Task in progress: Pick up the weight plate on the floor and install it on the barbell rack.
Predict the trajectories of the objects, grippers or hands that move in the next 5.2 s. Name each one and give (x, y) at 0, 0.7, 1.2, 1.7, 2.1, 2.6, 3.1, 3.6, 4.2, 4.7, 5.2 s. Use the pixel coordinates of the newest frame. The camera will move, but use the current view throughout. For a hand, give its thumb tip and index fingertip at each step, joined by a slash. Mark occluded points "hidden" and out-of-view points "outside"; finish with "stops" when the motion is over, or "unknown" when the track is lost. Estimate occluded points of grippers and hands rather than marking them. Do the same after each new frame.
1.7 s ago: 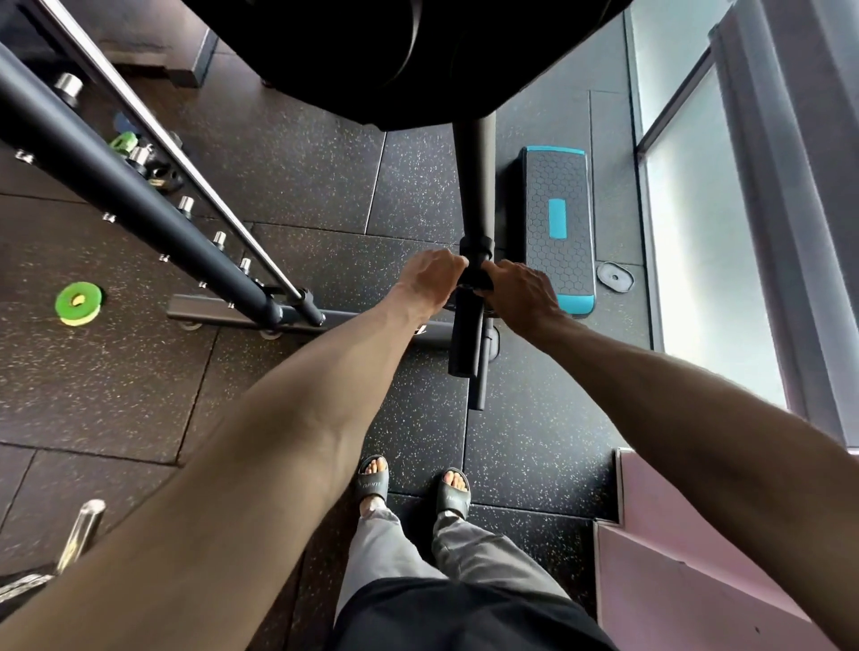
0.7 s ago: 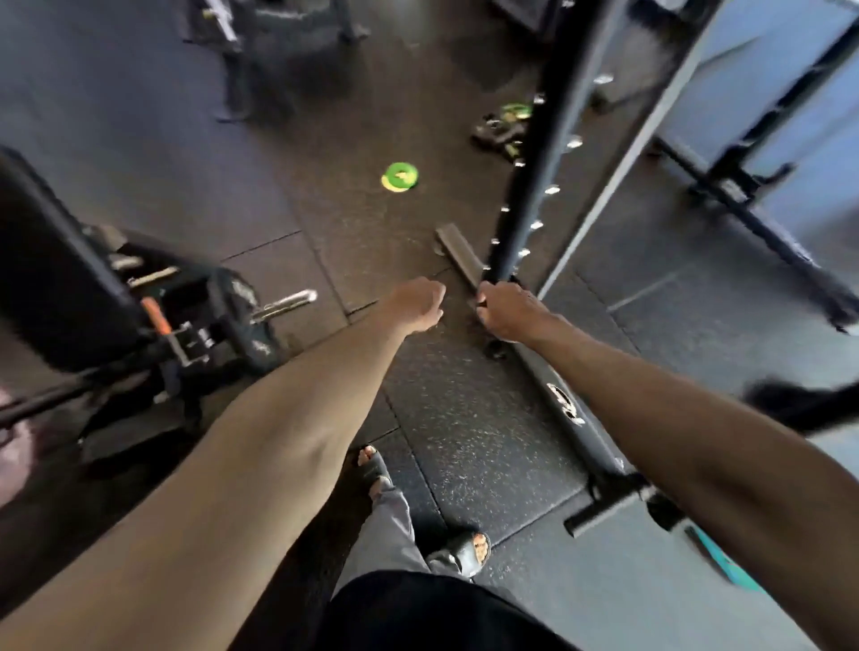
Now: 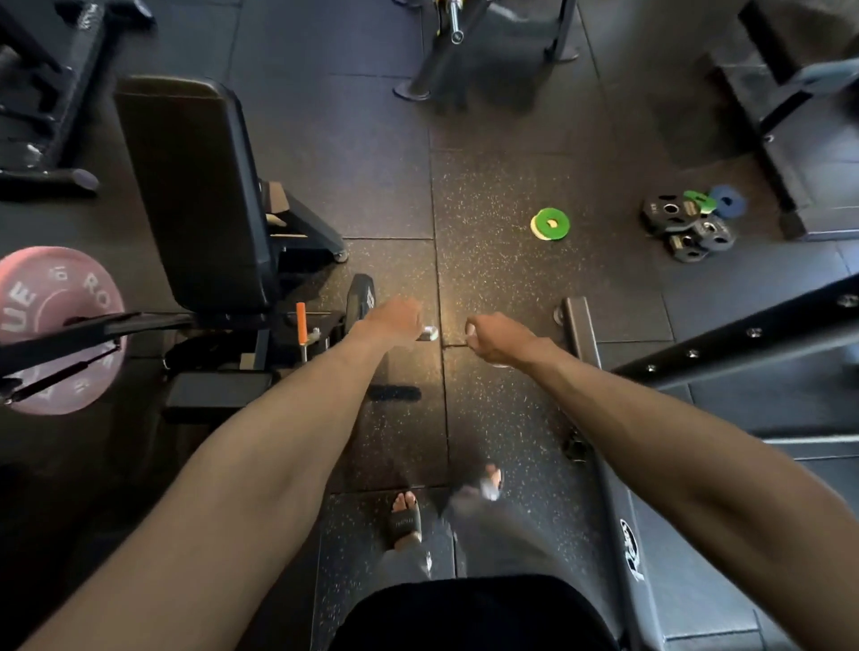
small green Rogue plate: (552, 223) (552, 223) (552, 223) (552, 223) (552, 223) (552, 223) (549, 224) (562, 234) (558, 224) (583, 169) (566, 181)
small white Rogue plate: (538, 232) (538, 232) (538, 232) (538, 232) (538, 232) (538, 232) (541, 231) (544, 230) (537, 220) (599, 146) (637, 169)
left hand: (414, 318)/(413, 324) (469, 163)/(468, 172) (520, 103)/(515, 109) (545, 150)/(541, 153) (535, 201)/(539, 203) (529, 219)/(550, 218) (527, 219)/(549, 217) (531, 233)/(542, 228) (552, 219)/(541, 219) (608, 141)/(606, 141) (639, 169)/(641, 165)
right hand: (474, 327)/(472, 329) (503, 166)/(501, 175) (538, 109)/(537, 117) (557, 157)/(554, 163) (546, 210)/(548, 210) (541, 229)/(550, 224) (532, 226)/(543, 226) (557, 235)/(561, 237) (560, 231)/(559, 231) (584, 166)/(584, 176) (581, 178)/(573, 192)

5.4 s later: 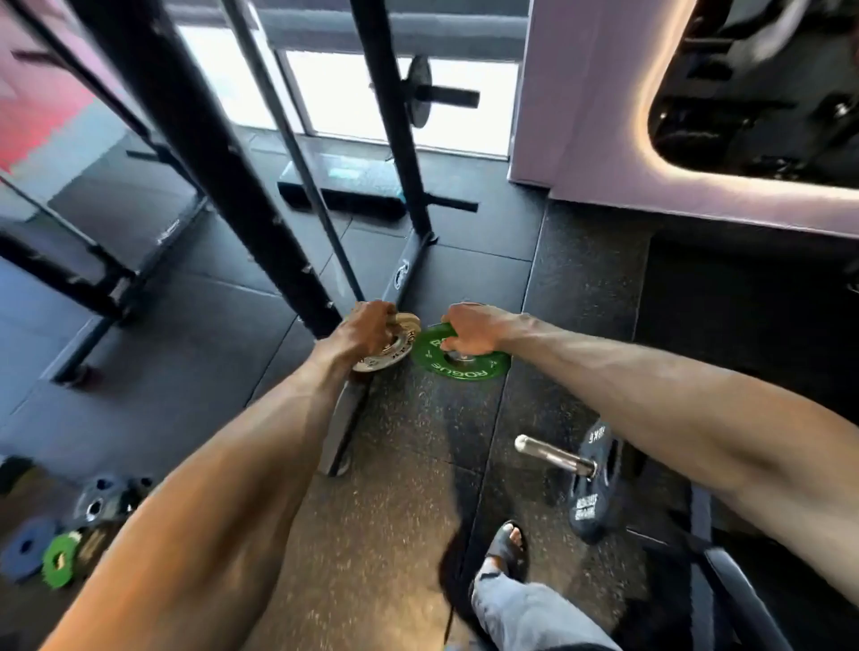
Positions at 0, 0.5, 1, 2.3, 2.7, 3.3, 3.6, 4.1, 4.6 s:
small green Rogue plate: (460, 352) (505, 247) (528, 191) (523, 93) (498, 99) (470, 105) (458, 105) (423, 99) (422, 97)
small white Rogue plate: (389, 342) (439, 228) (461, 173) (498, 96) (491, 92) (484, 96) (477, 105) (488, 91) (485, 84)
left hand: (394, 327)/(396, 322) (443, 223)/(455, 225) (494, 180)/(495, 185) (512, 88)/(505, 97) (492, 82)/(483, 89) (470, 85)/(459, 95) (460, 100)/(449, 105) (482, 105)/(480, 102) (478, 88)/(473, 88)
right hand: (446, 341)/(458, 337) (498, 236)/(502, 240) (524, 180)/(525, 181) (523, 77)/(523, 78) (498, 77)/(496, 80) (473, 81)/(472, 82) (461, 78)/(461, 80) (432, 64)/(423, 68) (485, 86)/(481, 91)

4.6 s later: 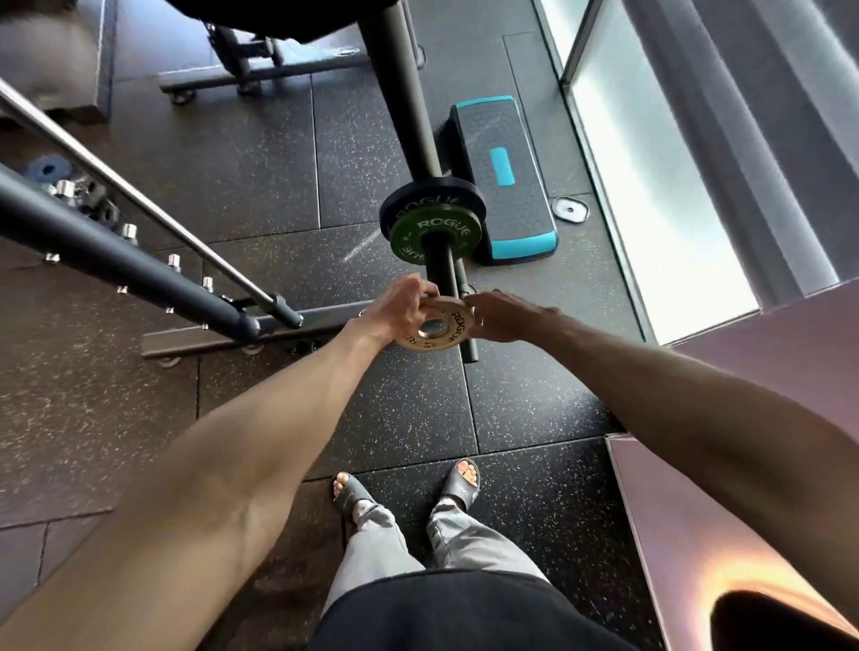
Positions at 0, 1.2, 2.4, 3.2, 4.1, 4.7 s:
small white Rogue plate: (435, 323) (433, 239) hidden hidden hidden hidden
left hand: (433, 314)/(437, 303) (320, 322)/(316, 317) outside outside outside outside
right hand: (470, 319)/(465, 315) (371, 272)/(373, 266) outside outside outside (27, 226)/(46, 220)

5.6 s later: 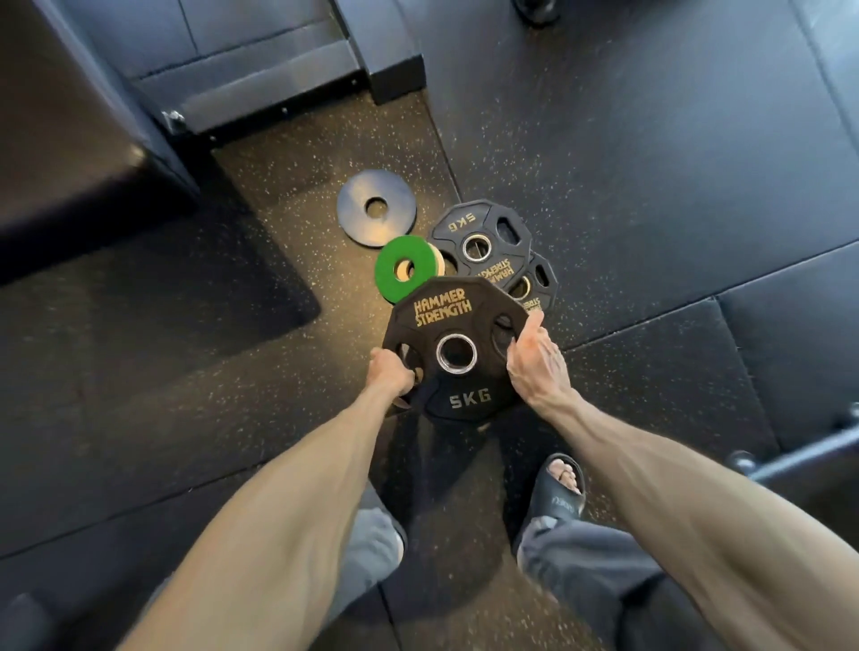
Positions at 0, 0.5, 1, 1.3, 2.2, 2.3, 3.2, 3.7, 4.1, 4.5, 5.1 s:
black Hammer Strength 5 kg plate: (456, 352) outside hidden hidden hidden hidden hidden hidden hidden hidden hidden
left hand: (406, 376)/(378, 359) outside unknown

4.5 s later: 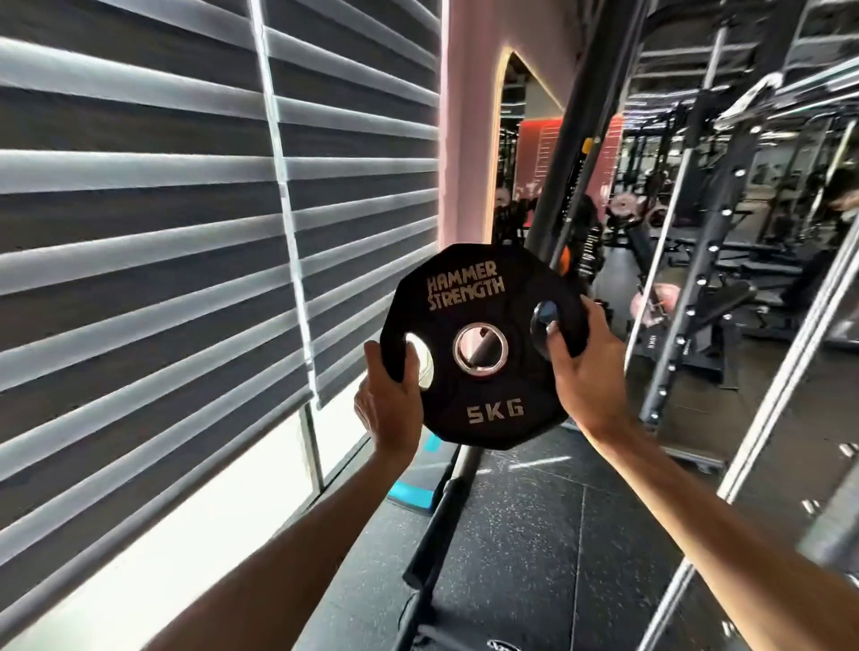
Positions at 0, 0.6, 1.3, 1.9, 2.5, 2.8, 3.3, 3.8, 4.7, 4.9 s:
black Hammer Strength 5 kg plate: (481, 348) (477, 377) (502, 334) (508, 335) hidden hidden hidden hidden hidden hidden
left hand: (405, 343)/(388, 352) (410, 375)/(397, 383) (448, 332)/(431, 329) (508, 281)/(510, 268) outside outside outside outside outside outside
right hand: (555, 324)/(566, 298) (549, 356)/(561, 331) (557, 331)/(589, 315) (583, 316)/(605, 312) outside outside outside outside outside outside

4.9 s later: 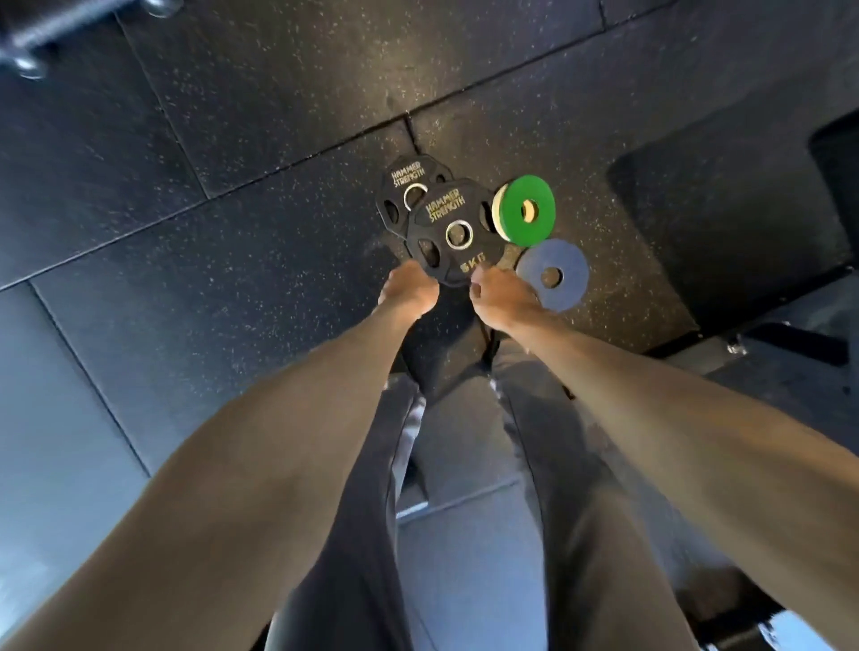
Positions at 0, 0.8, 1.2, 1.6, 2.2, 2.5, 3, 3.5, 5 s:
black Hammer Strength 5 kg plate: (458, 234) (458, 237) (439, 231) (441, 209) hidden hidden outside outside hidden
left hand: (430, 281)/(421, 284) (423, 260)/(405, 258) (386, 251)/(365, 240) (314, 251)/(250, 217) unknown
right hand: (479, 284)/(480, 283) (492, 214)/(493, 192) (480, 210)/(486, 183) (562, 133)/(564, 94) unknown

